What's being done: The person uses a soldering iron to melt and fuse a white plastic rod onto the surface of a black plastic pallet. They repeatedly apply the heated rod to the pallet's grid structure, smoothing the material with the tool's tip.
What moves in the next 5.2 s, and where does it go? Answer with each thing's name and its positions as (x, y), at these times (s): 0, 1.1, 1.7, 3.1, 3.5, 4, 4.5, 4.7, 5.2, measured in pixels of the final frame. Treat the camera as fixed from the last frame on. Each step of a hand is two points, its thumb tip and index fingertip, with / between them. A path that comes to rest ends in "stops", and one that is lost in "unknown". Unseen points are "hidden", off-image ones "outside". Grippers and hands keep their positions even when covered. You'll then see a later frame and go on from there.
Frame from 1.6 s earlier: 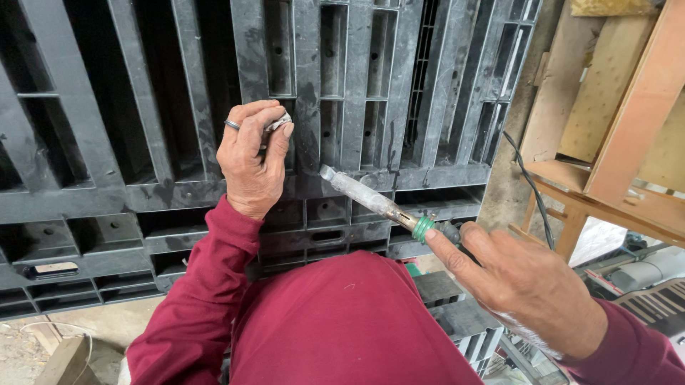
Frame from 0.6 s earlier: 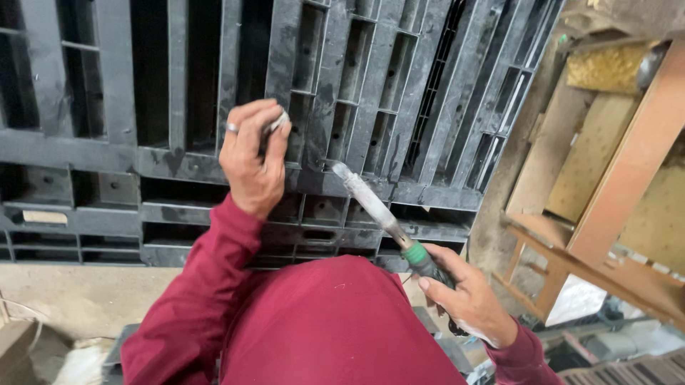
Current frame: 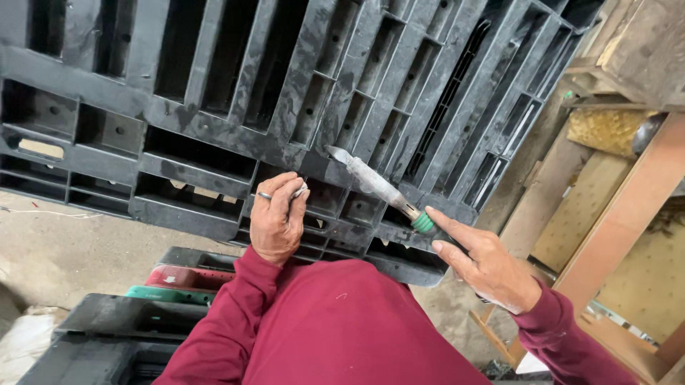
soldering iron with green collar: (410, 211) (415, 201) (415, 207) (413, 192) (414, 197) (414, 199) (412, 189) (415, 172) (413, 196)
right hand: (439, 248)/(429, 208) (443, 237)/(433, 191) (444, 243)/(433, 195) (443, 229)/(431, 177) (444, 233)/(432, 184) (445, 239)/(430, 185) (442, 228)/(431, 178) (444, 214)/(435, 163) (442, 235)/(430, 182)

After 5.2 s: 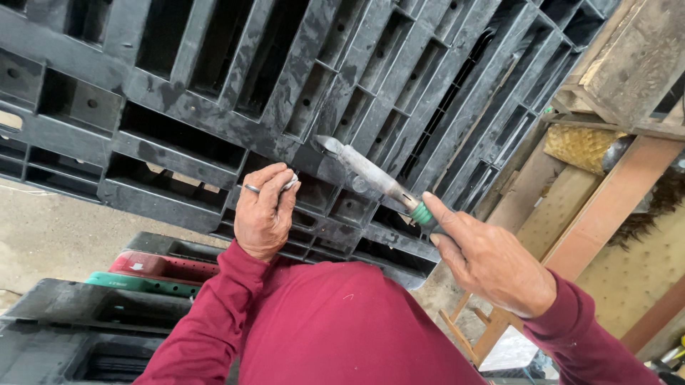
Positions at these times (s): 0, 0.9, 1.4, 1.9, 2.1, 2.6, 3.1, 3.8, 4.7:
soldering iron with green collar: (409, 202) (408, 178) (408, 181) (398, 207) (400, 196) (406, 214) (406, 189) (415, 213) (429, 225)
small white plastic piece: (290, 182) (289, 182) (289, 182) (291, 183) (290, 182) (291, 181) (291, 182) (290, 179) (292, 143)
left hand: (296, 184)/(291, 172) (296, 185)/(290, 173) (296, 185)/(291, 173) (296, 185)/(289, 173) (297, 185)/(290, 173) (296, 184)/(290, 172) (296, 185)/(291, 173) (297, 181)/(291, 169) (295, 148)/(294, 138)
right hand: (436, 244)/(428, 189) (434, 223)/(431, 168) (432, 227)/(428, 172) (423, 245)/(416, 193) (422, 241)/(418, 189) (430, 256)/(424, 204) (430, 231)/(425, 178) (442, 256)/(435, 212) (443, 271)/(451, 230)

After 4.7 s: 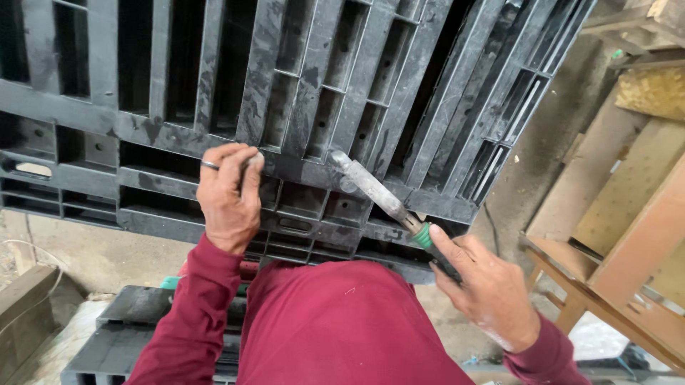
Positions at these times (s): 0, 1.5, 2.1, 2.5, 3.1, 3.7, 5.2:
soldering iron with green collar: (412, 224) (356, 187) (395, 225) (367, 240) (370, 234) (370, 234) (406, 210)
small white plastic piece: (256, 158) (256, 149) (243, 145) (247, 146) (248, 148) (249, 147) hidden
left hand: (260, 162)/(257, 153) (262, 151)/(254, 139) (250, 147)/(242, 136) (253, 148)/(244, 136) (255, 150)/(246, 138) (257, 149)/(248, 138) (285, 173)/(290, 163)
right hand: (434, 271)/(433, 227) (442, 243)/(378, 188) (416, 280)/(420, 232) (389, 281)/(386, 244) (396, 271)/(389, 237) (398, 272)/(389, 231) (392, 258)/(415, 219)

